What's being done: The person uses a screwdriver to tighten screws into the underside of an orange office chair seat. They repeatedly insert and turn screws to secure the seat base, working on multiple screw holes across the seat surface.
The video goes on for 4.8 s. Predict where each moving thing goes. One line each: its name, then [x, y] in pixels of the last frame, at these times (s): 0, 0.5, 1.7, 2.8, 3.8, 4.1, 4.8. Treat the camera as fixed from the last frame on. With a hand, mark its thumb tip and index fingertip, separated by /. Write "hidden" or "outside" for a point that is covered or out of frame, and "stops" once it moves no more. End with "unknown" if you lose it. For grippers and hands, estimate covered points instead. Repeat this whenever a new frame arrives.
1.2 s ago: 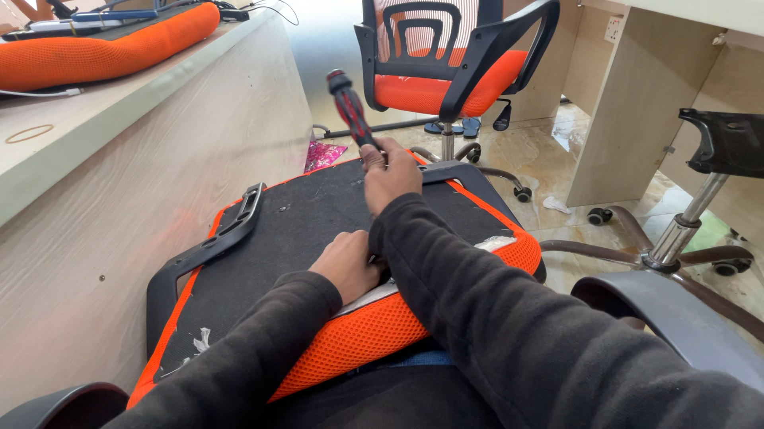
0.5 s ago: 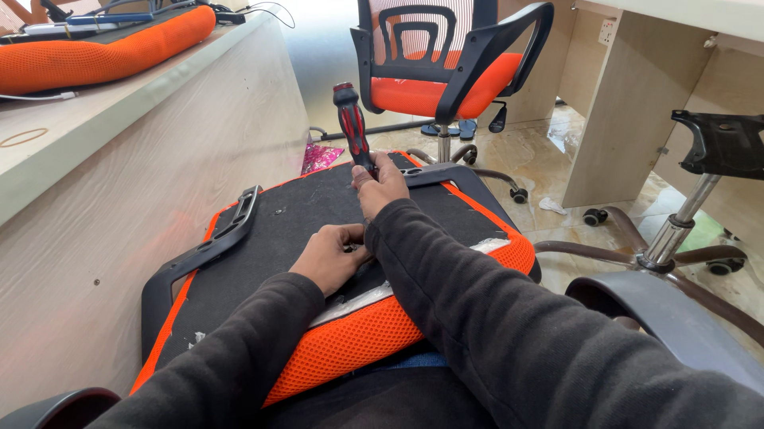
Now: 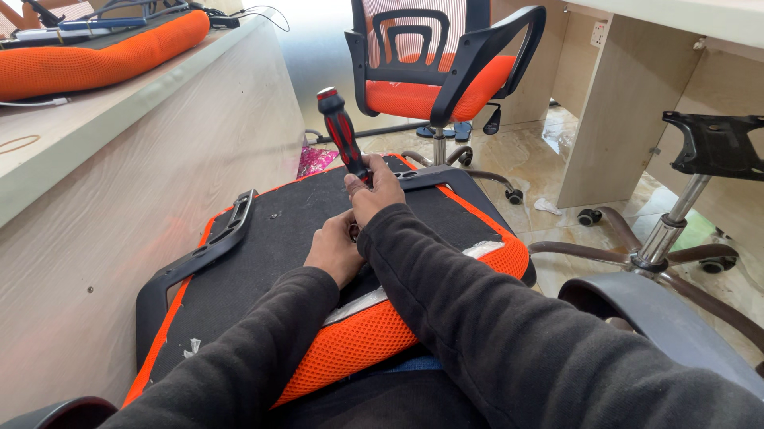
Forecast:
red and black screwdriver: [352, 156] [349, 161] [361, 157] [359, 161] [358, 164] [357, 167] [365, 164]
left hand: [380, 237]/[367, 227] [379, 242]/[369, 242] [379, 243]/[378, 235] [387, 246]/[383, 241] [385, 244]/[377, 239] [388, 244]/[386, 241] [385, 242]/[380, 237]
right hand: [348, 176]/[355, 165] [347, 183]/[352, 172] [367, 161]/[352, 182] [351, 182]/[370, 174] [361, 205]/[372, 184] [366, 202]/[370, 188] [366, 209]/[370, 203]

